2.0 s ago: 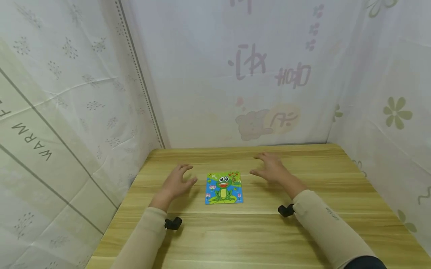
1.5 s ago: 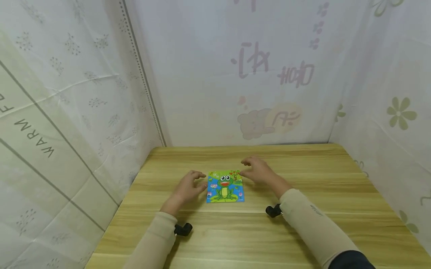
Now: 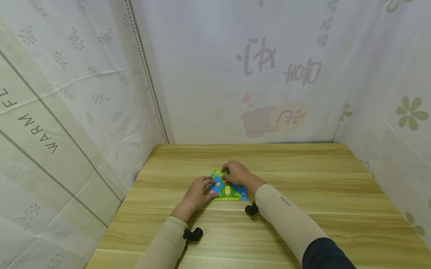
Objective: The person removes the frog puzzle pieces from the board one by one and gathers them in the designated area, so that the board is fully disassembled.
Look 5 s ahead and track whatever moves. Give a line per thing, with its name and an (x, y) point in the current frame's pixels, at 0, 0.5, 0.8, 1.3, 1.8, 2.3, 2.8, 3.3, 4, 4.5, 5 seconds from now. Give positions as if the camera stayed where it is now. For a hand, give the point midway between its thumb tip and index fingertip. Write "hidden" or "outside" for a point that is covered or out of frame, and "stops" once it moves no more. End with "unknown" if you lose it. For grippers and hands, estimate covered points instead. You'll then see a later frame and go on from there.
green and blue corner puzzle piece: (218, 175) (217, 175) (218, 175) (217, 175) (217, 175) (217, 175) (218, 175) (220, 173) (235, 170) (248, 172) (254, 174)
right hand: (217, 176) (217, 176) (216, 177) (216, 176) (217, 175) (217, 174) (217, 173) (218, 171) (234, 168) (247, 170) (253, 170)

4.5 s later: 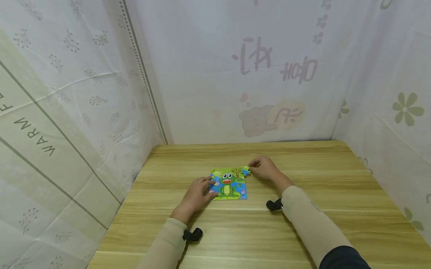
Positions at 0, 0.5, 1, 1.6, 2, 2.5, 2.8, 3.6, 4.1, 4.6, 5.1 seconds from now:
green and blue corner puzzle piece: (246, 171) (252, 173) (253, 174) (254, 174) (254, 174) (254, 175) (254, 176) (254, 176) hidden hidden hidden
right hand: (245, 169) (252, 169) (252, 171) (253, 172) (253, 171) (253, 171) (251, 170) (234, 170) (230, 173) (226, 174) (226, 175)

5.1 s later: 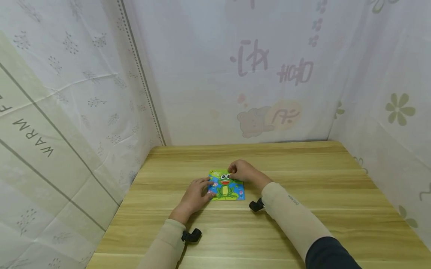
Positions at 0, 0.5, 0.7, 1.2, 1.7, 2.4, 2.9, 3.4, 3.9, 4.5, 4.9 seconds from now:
frog eyes puzzle piece: (225, 175) (225, 175) (225, 175) (225, 175) (225, 175) (225, 175) (226, 175) (226, 175) (231, 173) (240, 172) (245, 172)
right hand: (224, 176) (223, 176) (224, 176) (224, 175) (224, 175) (225, 174) (226, 173) (226, 173) (231, 172) (240, 170) (245, 171)

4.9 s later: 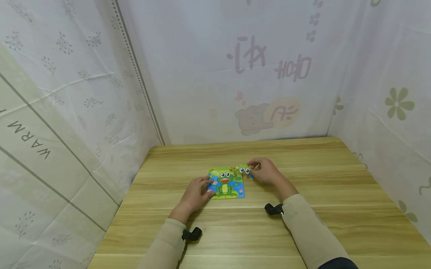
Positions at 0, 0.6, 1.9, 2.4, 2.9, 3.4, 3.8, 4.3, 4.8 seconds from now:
frog eyes puzzle piece: (244, 170) (254, 169) (266, 172) stops
right hand: (244, 169) (254, 168) (267, 170) (267, 170) (262, 168) (245, 172) (237, 173) (233, 174) (233, 175)

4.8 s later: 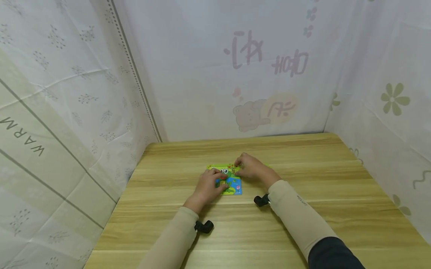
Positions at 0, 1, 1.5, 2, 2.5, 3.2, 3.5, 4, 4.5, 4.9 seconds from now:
green puzzle piece with reeds: (233, 169) (233, 168) (233, 168) (234, 168) (236, 168) (245, 167) (251, 165) (262, 164) (273, 163) (278, 165)
right hand: (231, 171) (231, 170) (230, 169) (230, 170) (232, 170) (242, 168) (248, 166) (260, 164) (271, 164) (276, 165)

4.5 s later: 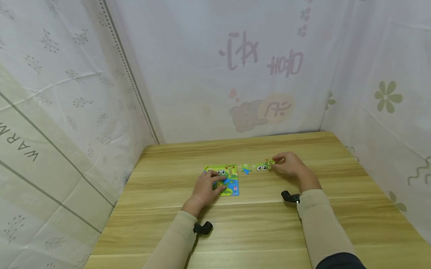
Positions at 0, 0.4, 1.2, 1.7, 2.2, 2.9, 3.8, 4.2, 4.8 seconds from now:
left hand: (221, 183) (221, 183) (222, 183) (222, 183) (222, 183) (208, 180) (201, 185) stops
right hand: (268, 164) (273, 166) (275, 167) (276, 166) (276, 166) (262, 162) (222, 170) (212, 175) (209, 178)

